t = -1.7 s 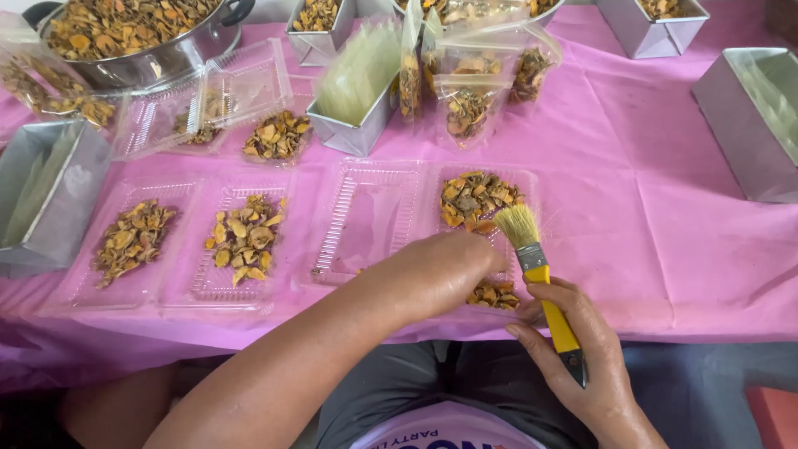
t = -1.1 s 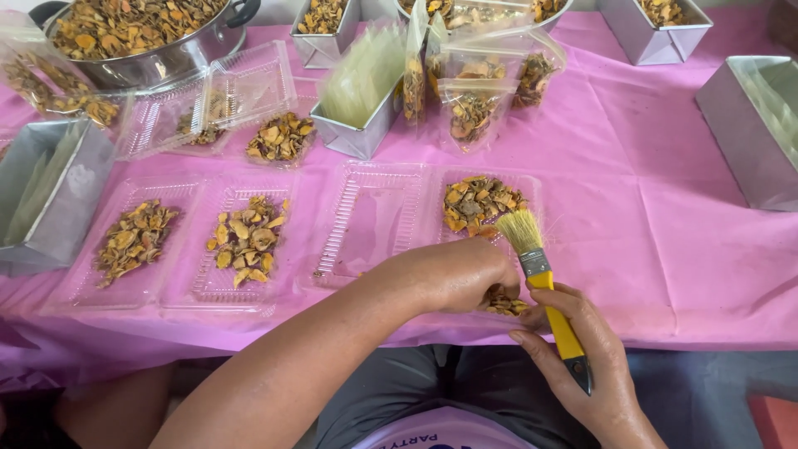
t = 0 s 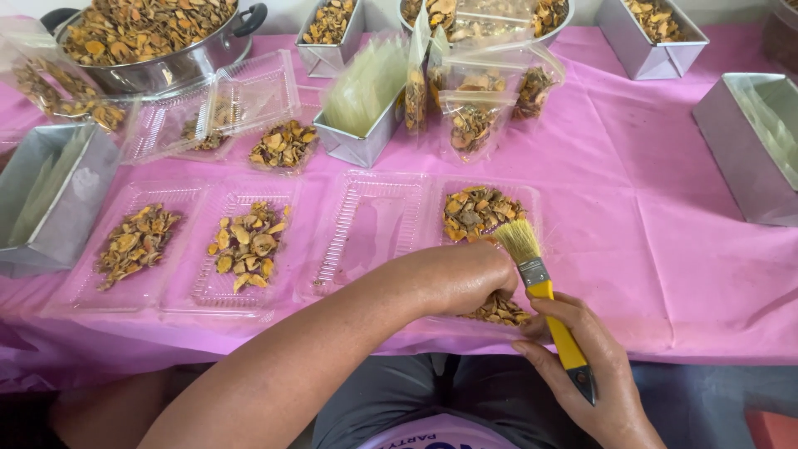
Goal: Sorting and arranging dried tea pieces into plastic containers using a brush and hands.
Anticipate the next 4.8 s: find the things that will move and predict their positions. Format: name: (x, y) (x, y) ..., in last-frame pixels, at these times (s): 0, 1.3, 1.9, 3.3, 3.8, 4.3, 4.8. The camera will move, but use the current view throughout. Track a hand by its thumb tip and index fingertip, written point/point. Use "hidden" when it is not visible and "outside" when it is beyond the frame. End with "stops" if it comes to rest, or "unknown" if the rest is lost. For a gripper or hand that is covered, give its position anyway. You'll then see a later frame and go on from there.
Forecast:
yellow-handled paintbrush: (545, 303) (603, 319) (620, 302) (598, 308) (612, 294) (624, 286) (645, 300)
pinch of dried tea pieces: (496, 299) (492, 262) (492, 252) (486, 249) (484, 252) (489, 258) (473, 188)
left hand: (460, 292)/(472, 299) (492, 274)/(495, 265) (491, 262)/(490, 251) (486, 260)/(484, 245) (486, 264)/(490, 251) (489, 271)/(490, 262) (477, 189)/(478, 180)
right hand: (521, 347)/(529, 308) (640, 310)/(597, 304) (675, 294)/(623, 287) (634, 290)/(588, 289) (650, 287)/(605, 278) (675, 285)/(622, 274) (689, 294)/(647, 286)

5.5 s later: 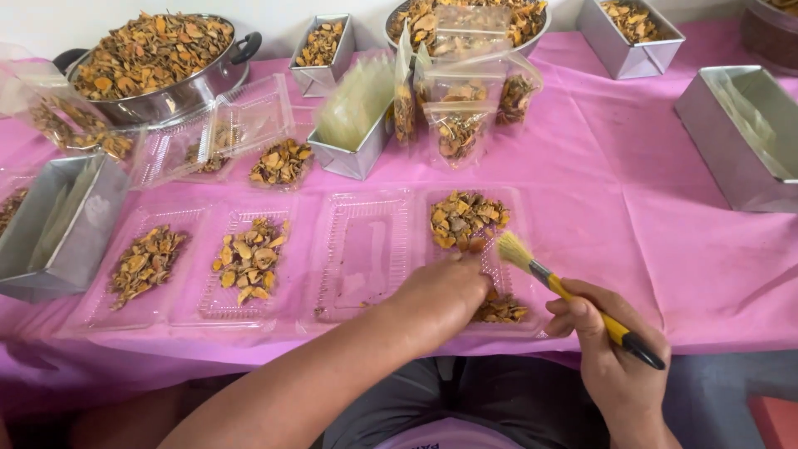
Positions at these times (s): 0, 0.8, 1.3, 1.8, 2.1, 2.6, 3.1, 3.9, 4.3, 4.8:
yellow-handled paintbrush: (574, 297) (560, 299) (556, 297) (549, 300) (528, 301) (529, 300) (523, 300) (519, 299) (555, 305) (577, 324)
pinch of dried tea pieces: hidden hidden hidden hidden hidden hidden hidden (477, 304) (477, 287) (467, 277)
left hand: (464, 305)/(468, 311) (490, 309)/(507, 322) (489, 314)/(500, 326) (421, 307)/(434, 323) (432, 301)/(449, 307) (434, 310)/(442, 331) (508, 322)/(464, 321) (465, 313)/(456, 326) (465, 292)/(461, 302) (468, 281)/(471, 276)
right hand: (579, 300)/(565, 284) (556, 304)/(551, 285) (553, 306)/(548, 282) (540, 312)/(541, 289) (511, 338)/(511, 301) (503, 337)/(511, 302) (498, 337)/(505, 302) (497, 337)/(503, 302) (542, 333)/(544, 300) (606, 307)/(573, 309)

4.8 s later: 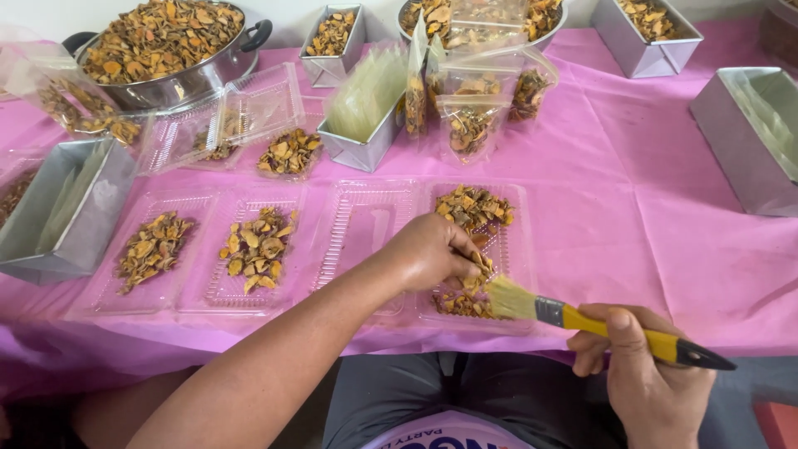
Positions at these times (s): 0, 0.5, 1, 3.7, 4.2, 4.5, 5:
yellow-handled paintbrush: (591, 324) (602, 319) (559, 289) (503, 287) stops
pinch of dried tea pieces: (479, 273) (479, 277) (476, 265) (461, 261) (461, 261) (459, 262) (454, 253)
left hand: (479, 277)/(482, 272) (477, 279)/(481, 275) (475, 267)/(479, 261) (460, 260)/(468, 249) (457, 261)/(465, 251) (459, 261)/(465, 249) (458, 256)/(459, 245)
right hand: (622, 307)/(586, 308) (632, 303)/(598, 300) (548, 317)/(545, 285) unknown

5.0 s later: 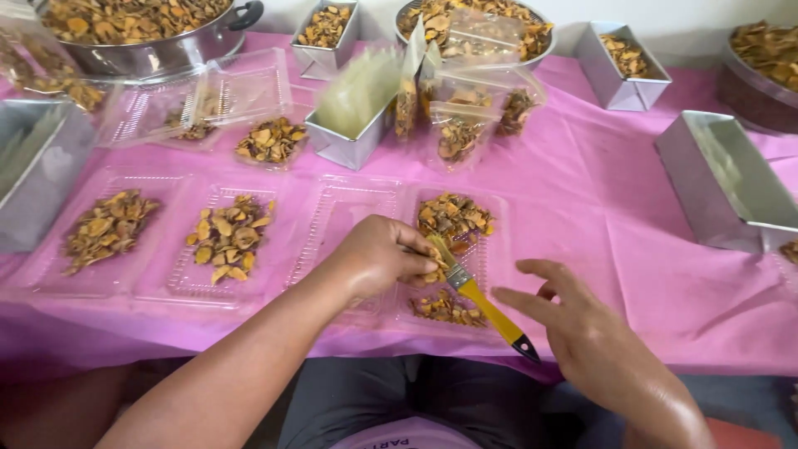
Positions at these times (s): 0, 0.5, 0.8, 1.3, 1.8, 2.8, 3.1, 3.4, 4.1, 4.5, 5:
yellow-handled paintbrush: (478, 298) (491, 303) (553, 275) (549, 316) (567, 288) (563, 309) (546, 306) (541, 298) (600, 324) (592, 316) (544, 297)
clear clamshell container with two piles of tea: (401, 252) (401, 252) (401, 252) (401, 252) (401, 252) (401, 252) (401, 252) (401, 252) (401, 252) (401, 252) (409, 274)
pinch of dried tea pieces: (433, 264) (429, 261) (433, 261) (439, 264) (443, 266) (446, 272) (441, 268) (439, 262) (444, 211) hidden hidden
left hand: (437, 268)/(438, 257) (431, 264)/(428, 252) (436, 263)/(435, 252) (442, 265)/(444, 255) (438, 267)/(445, 255) (448, 266)/(449, 255) (446, 269)/(456, 258) (445, 258)/(447, 245) (415, 214)/(432, 215) (429, 259)/(440, 267) (419, 322)/(431, 333)
right hand: (556, 319)/(495, 297) (518, 347)/(486, 313) (594, 293)/(566, 279) (587, 326)/(560, 316) (622, 300)/(587, 289) (614, 307)/(579, 298) (593, 307)/(559, 299) (591, 302)/(555, 289) (642, 330)/(615, 325) (628, 320)/(603, 316) (561, 301)/(545, 290)

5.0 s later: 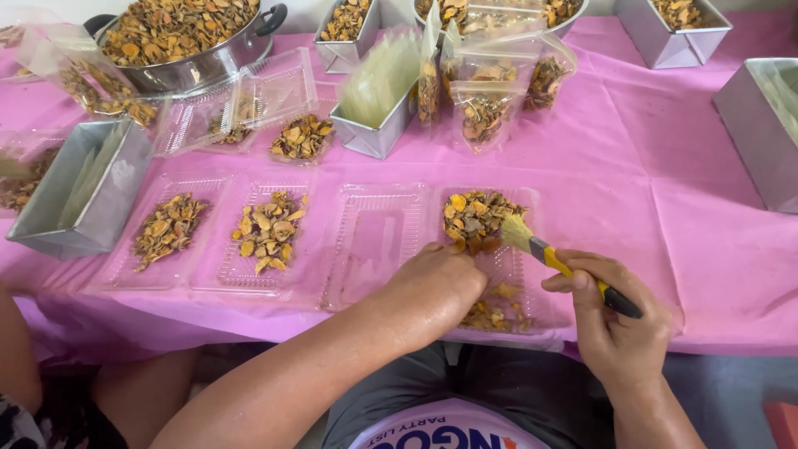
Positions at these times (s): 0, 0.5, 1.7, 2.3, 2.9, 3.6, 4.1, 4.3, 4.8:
yellow-handled paintbrush: (564, 267) (556, 259) (550, 259) (547, 259) (592, 291) (606, 313) (600, 302) (612, 307) (593, 298)
pinch of dried tea pieces: hidden hidden hidden hidden (477, 298) (488, 263) (486, 266) (486, 259) (485, 232)
left hand: (443, 300)/(455, 311) (479, 304)/(493, 309) (497, 308)/(506, 323) (449, 307)/(481, 319) (457, 294)/(456, 278) (487, 273)/(496, 255) (486, 277)/(495, 258) (485, 271)/(493, 255) (482, 240)/(489, 226)
right hand: (581, 270)/(566, 260) (569, 266)/(556, 257) (563, 268)/(551, 257) (559, 270)/(546, 264) (625, 306)/(607, 291) (641, 325)/(618, 310) (653, 305)/(621, 301) (661, 306)/(625, 304) (645, 302)/(614, 292)

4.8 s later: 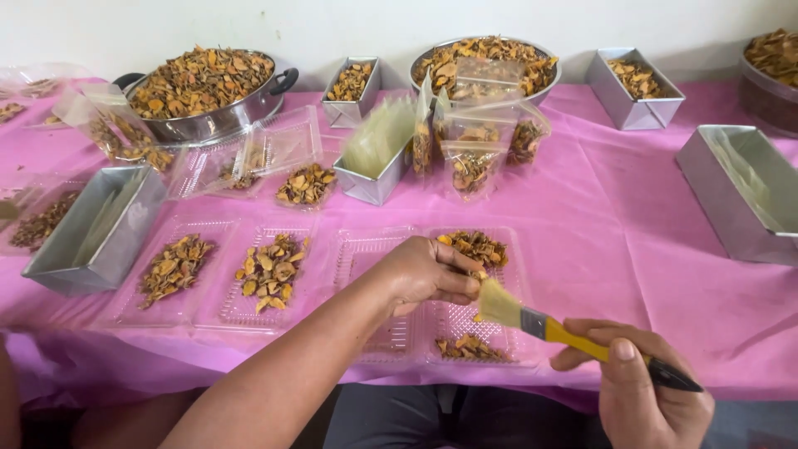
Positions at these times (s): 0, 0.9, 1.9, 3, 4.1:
yellow-handled paintbrush: (576, 342) (617, 333) (559, 321) (565, 327) (608, 341)
pinch of dried tea pieces: (478, 278) (498, 245) hidden hidden hidden
pinch of dried tea pieces: hidden hidden hidden (480, 327) (489, 291)
left hand: (475, 285)/(481, 272) (471, 250)/(481, 255) (470, 341)/(474, 350) (463, 326)/(488, 339) (489, 295)/(496, 283)
right hand: (622, 346)/(595, 336) (658, 331)/(635, 328) (581, 323)/(563, 313) (590, 326)/(571, 317) (654, 336)/(623, 344)

